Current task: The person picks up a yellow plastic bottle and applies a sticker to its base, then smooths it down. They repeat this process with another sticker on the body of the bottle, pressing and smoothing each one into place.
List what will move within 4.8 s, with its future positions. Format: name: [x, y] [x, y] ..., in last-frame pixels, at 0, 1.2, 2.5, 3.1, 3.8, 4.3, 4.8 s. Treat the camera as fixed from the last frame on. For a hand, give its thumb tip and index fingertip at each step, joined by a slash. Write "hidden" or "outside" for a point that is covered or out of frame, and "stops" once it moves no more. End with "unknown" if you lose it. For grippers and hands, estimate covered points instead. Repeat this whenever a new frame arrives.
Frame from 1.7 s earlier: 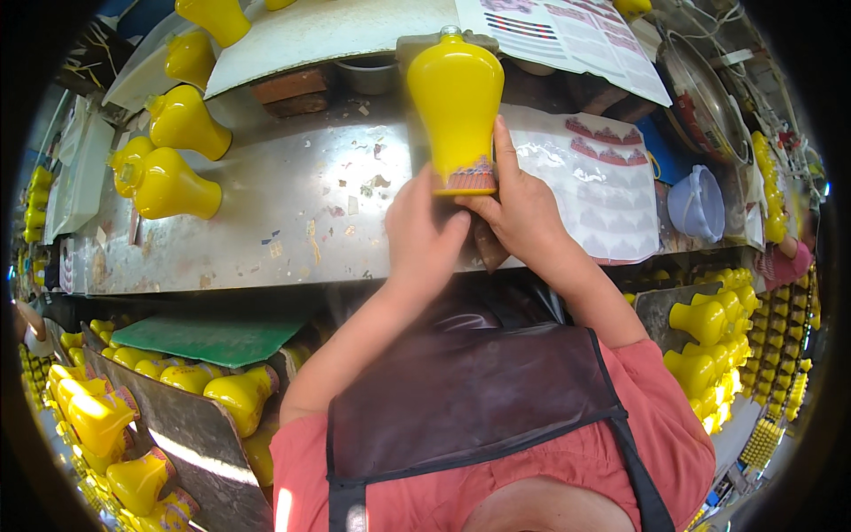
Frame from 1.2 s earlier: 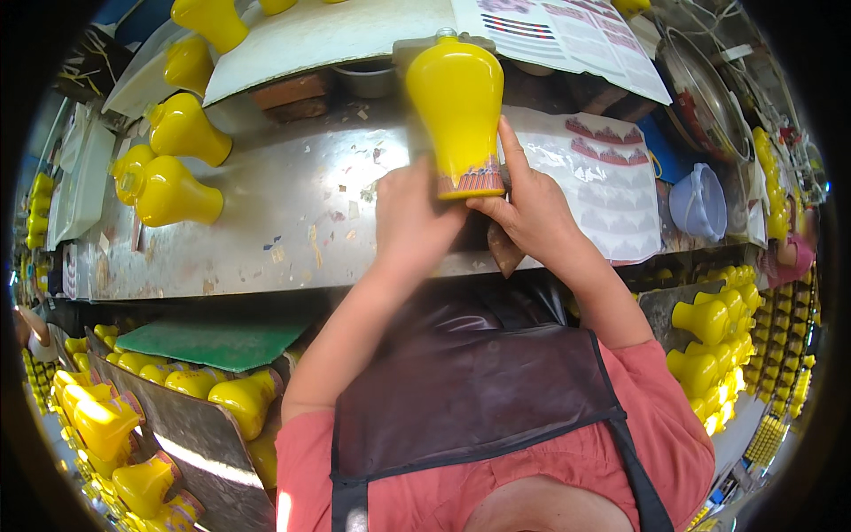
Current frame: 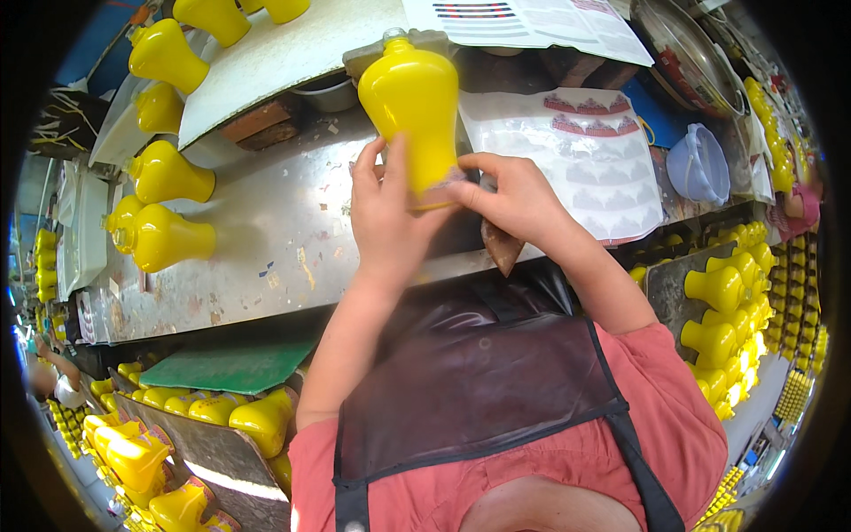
brown scraper with gray handle: [501, 245] [490, 244] [490, 244] [501, 211] [445, 150] [473, 160] [439, 138]
left hand: [448, 204]/[390, 133] [418, 183]/[379, 137] [418, 179]/[378, 136] [432, 193]/[380, 138] [445, 196]/[380, 142] [441, 199]/[385, 143] [444, 204]/[393, 147]
right hand: [466, 179]/[467, 170] [448, 187]/[447, 141] [449, 186]/[447, 143] [481, 147]/[461, 147] [443, 188]/[423, 173] [475, 178]/[470, 150] [435, 192]/[418, 178]

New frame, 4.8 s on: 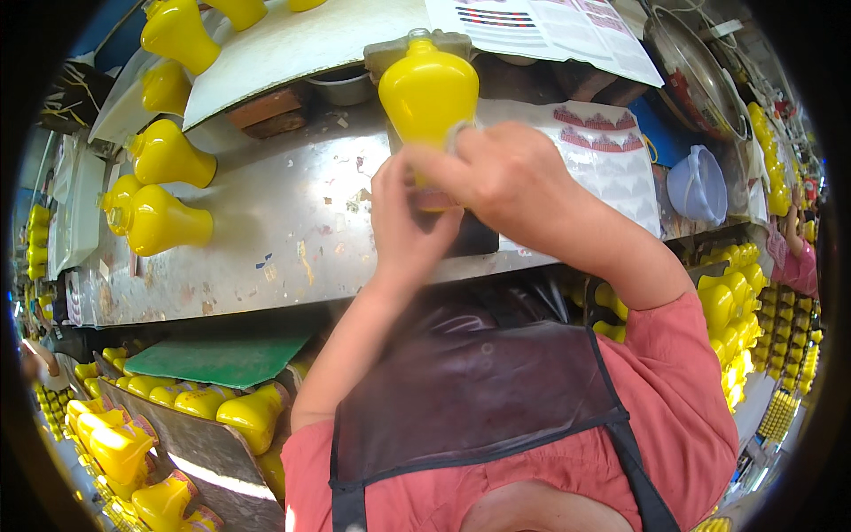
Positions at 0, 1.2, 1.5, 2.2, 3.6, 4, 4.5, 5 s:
brown scraper with gray handle: [457, 140] [481, 213] [485, 206] [464, 173] [485, 247] [493, 242] [488, 165] [428, 164]
left hand: [451, 207]/[407, 146] [444, 196]/[397, 140] [449, 200]/[406, 130] [453, 198]/[393, 134] [434, 184]/[394, 138] [439, 192]/[396, 140] [451, 206]/[402, 137] [454, 212]/[406, 144]
right hand: [448, 193]/[433, 178] [487, 201]/[489, 180] [488, 198]/[487, 169] [480, 175]/[469, 149] [446, 196]/[457, 163] [451, 195]/[454, 156] [484, 176]/[473, 151] [444, 200]/[425, 180]

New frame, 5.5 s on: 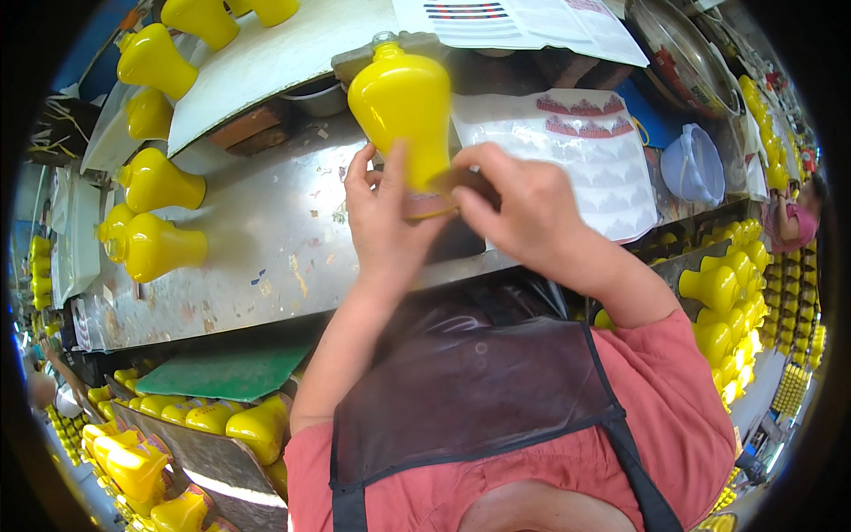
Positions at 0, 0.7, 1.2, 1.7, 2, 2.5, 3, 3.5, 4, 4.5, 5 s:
brown scraper with gray handle: [464, 184] [459, 224] [457, 193] [424, 166] [448, 168] [448, 181] [443, 190] [441, 177] [434, 133] [449, 186] [445, 197]
left hand: [433, 209]/[393, 138] [429, 199]/[388, 136] [426, 206]/[373, 143] [437, 205]/[391, 140] [438, 209]/[389, 131] [435, 207]/[380, 135] [422, 210]/[361, 140] [406, 206]/[357, 144] [412, 205]/[377, 146] [421, 206]/[367, 142] [436, 214]/[372, 144]
right hand: [459, 194]/[457, 168] [469, 210]/[470, 186] [466, 189]/[460, 163] [436, 195]/[415, 180] [463, 172]/[450, 156] [461, 176]/[447, 152] [456, 180]/[441, 151] [443, 166]/[431, 130] [441, 144]/[439, 106] [462, 205]/[455, 197] [453, 200]/[447, 179]

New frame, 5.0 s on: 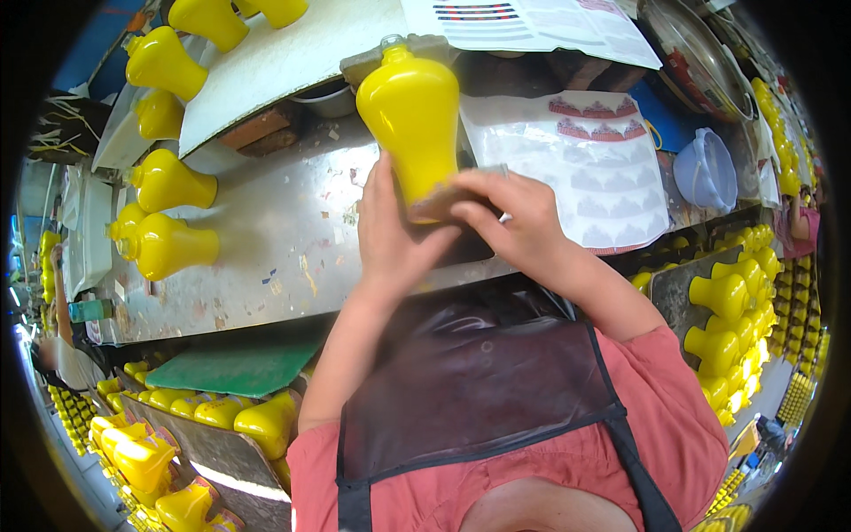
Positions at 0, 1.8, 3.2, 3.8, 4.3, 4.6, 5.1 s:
brown scraper with gray handle: [453, 202] [452, 191] [608, 77] [616, 101] [635, 93] [612, 163] [592, 184]
translucent sticker with red lettering: hidden [629, 21] [613, 17] [617, 39] [626, 49] [508, 119] [434, 135]
left hand: [446, 217]/[382, 147] [402, 144]/[356, 105] [400, 154]/[358, 113] [395, 150]/[358, 109] [393, 136]/[361, 100] [401, 138]/[357, 102] [441, 183]/[416, 105]
right hand: [461, 205]/[455, 184] [456, 196]/[451, 170] [611, 43]/[600, 38] [616, 59]/[612, 81] [634, 51]/[636, 49] [545, 96]/[545, 87] [491, 128]/[504, 121]

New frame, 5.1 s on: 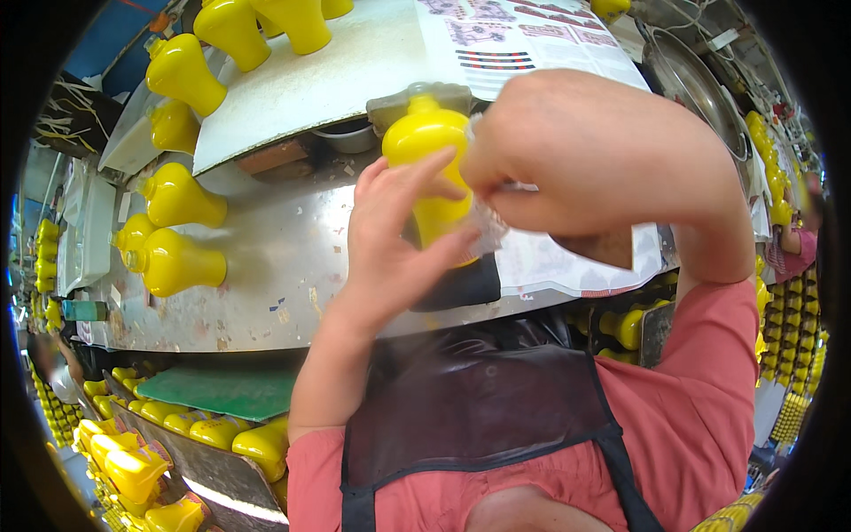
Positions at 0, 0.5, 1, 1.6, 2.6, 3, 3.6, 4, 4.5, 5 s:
brown scraper with gray handle: [598, 245] [499, 141] [501, 180] [496, 201] [501, 254] [491, 249] [493, 258] [495, 256] [495, 258] [485, 214]
translucent sticker with red lettering: [484, 213] [445, 179] [442, 162] stops
left hand: [458, 231]/[442, 157] [443, 203]/[393, 165] [439, 212]/[400, 153] [447, 208]/[421, 140] [417, 206]/[372, 151] [436, 181]/[419, 119] [429, 201]/[375, 144] [430, 195]/[371, 140] [428, 195]/[371, 142] [454, 194]/[391, 126]
right hand: [514, 191]/[525, 183] [439, 135]/[448, 115] [442, 123]/[432, 105] [442, 155]/[419, 119] [462, 200]/[478, 125] [452, 195]/[463, 116] [457, 212]/[476, 126] [458, 214]/[476, 126] [457, 209]/[477, 124] [430, 148]/[456, 113]

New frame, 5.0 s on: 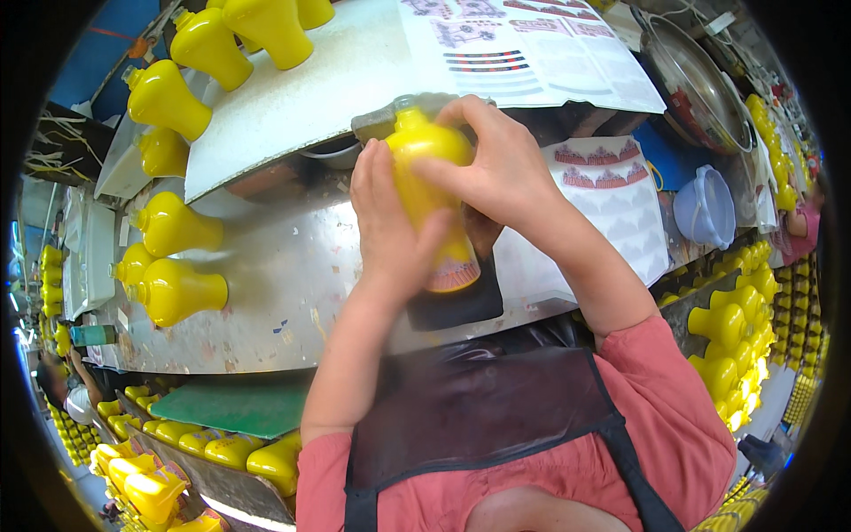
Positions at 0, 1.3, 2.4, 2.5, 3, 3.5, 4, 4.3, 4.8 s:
brown scraper with gray handle: [483, 231] [437, 167] [503, 268] [505, 256] [469, 132] [456, 98] [414, 117] [450, 96] [428, 290]
left hand: [449, 210]/[378, 144] [446, 218]/[378, 146] [413, 236]/[369, 185] [413, 236]/[369, 185] [403, 147]/[390, 126] [395, 144]/[395, 131] [399, 148]/[393, 128] [398, 144]/[399, 125] [408, 132]/[407, 121]
right hand: [421, 166]/[447, 124] [452, 167]/[429, 141] [462, 225]/[457, 167] [472, 212]/[463, 180] [465, 130]/[466, 103] [451, 102]/[453, 81] [412, 106]/[411, 90] [456, 109]/[444, 92] [447, 301]/[419, 293]

